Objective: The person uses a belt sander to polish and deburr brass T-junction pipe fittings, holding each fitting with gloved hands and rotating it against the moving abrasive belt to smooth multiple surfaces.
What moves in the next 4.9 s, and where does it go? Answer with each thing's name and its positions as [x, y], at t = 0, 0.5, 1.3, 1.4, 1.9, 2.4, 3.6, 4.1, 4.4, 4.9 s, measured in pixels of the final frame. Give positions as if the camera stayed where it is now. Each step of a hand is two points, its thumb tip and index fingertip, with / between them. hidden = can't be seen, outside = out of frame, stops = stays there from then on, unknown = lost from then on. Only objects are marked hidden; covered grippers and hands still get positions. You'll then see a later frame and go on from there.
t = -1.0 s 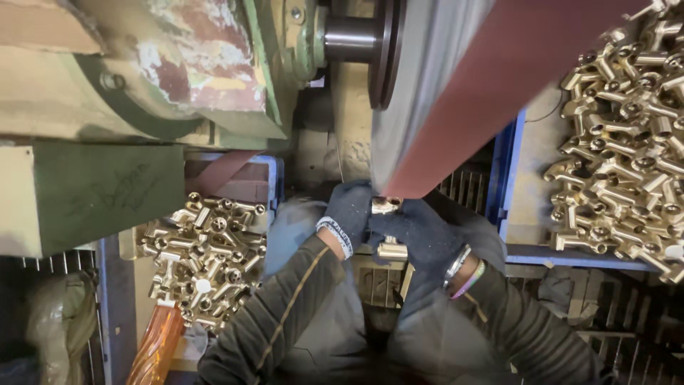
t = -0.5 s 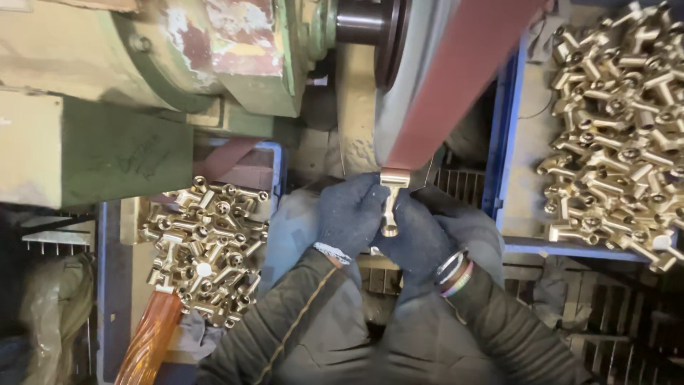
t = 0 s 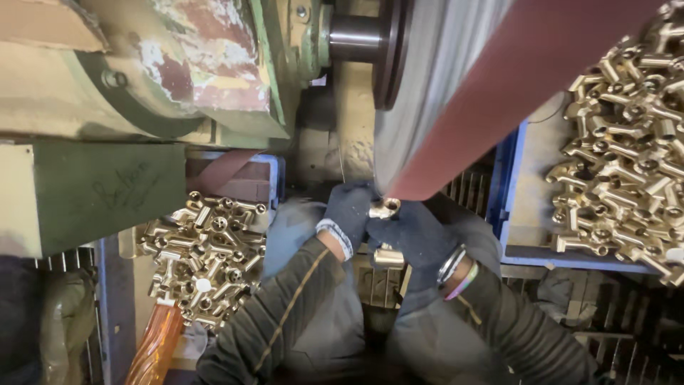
brass T-junction pipe fitting: [386, 227] [406, 288] [406, 269] [400, 308] [391, 229] [395, 240] [400, 292] [414, 204] [409, 247] [381, 338]
left hand: [375, 197]/[383, 194] [402, 294]/[405, 273] [400, 278]/[397, 270] [402, 334]/[396, 313] [381, 212]/[390, 215] [384, 211]/[391, 208] [397, 291]/[403, 269] [410, 198]/[415, 195] [376, 246]/[391, 229] [360, 339]/[364, 303]
right hand: [370, 230]/[366, 224] [413, 313]/[432, 273] [422, 290]/[429, 236] [408, 317]/[416, 276] [377, 267]/[371, 235] [374, 276]/[372, 235] [399, 311]/[413, 277] [431, 203]/[424, 180] [443, 261]/[428, 218] [371, 363]/[382, 322]

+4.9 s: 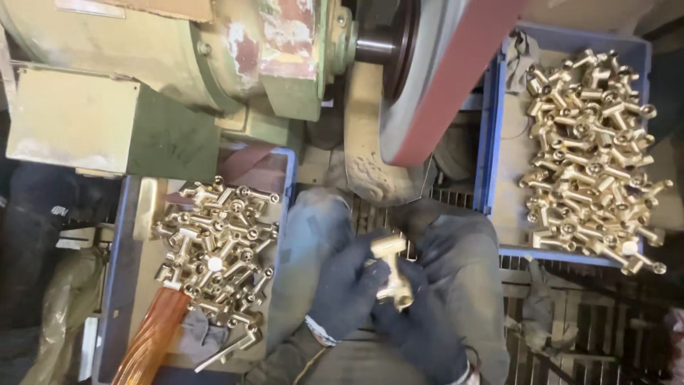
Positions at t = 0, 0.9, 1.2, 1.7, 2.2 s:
brass T-junction pipe fitting: [393, 271] [396, 205] [407, 206] [392, 209] [408, 224]
left hand: [379, 263]/[381, 238] [386, 189]/[389, 190] [394, 196]/[401, 187] [381, 175]/[387, 182] [400, 217]/[406, 205]
right hand: [383, 300]/[392, 265] [388, 191]/[383, 189] [383, 221]/[379, 211] [380, 204]/[373, 193] [386, 251]/[394, 215]

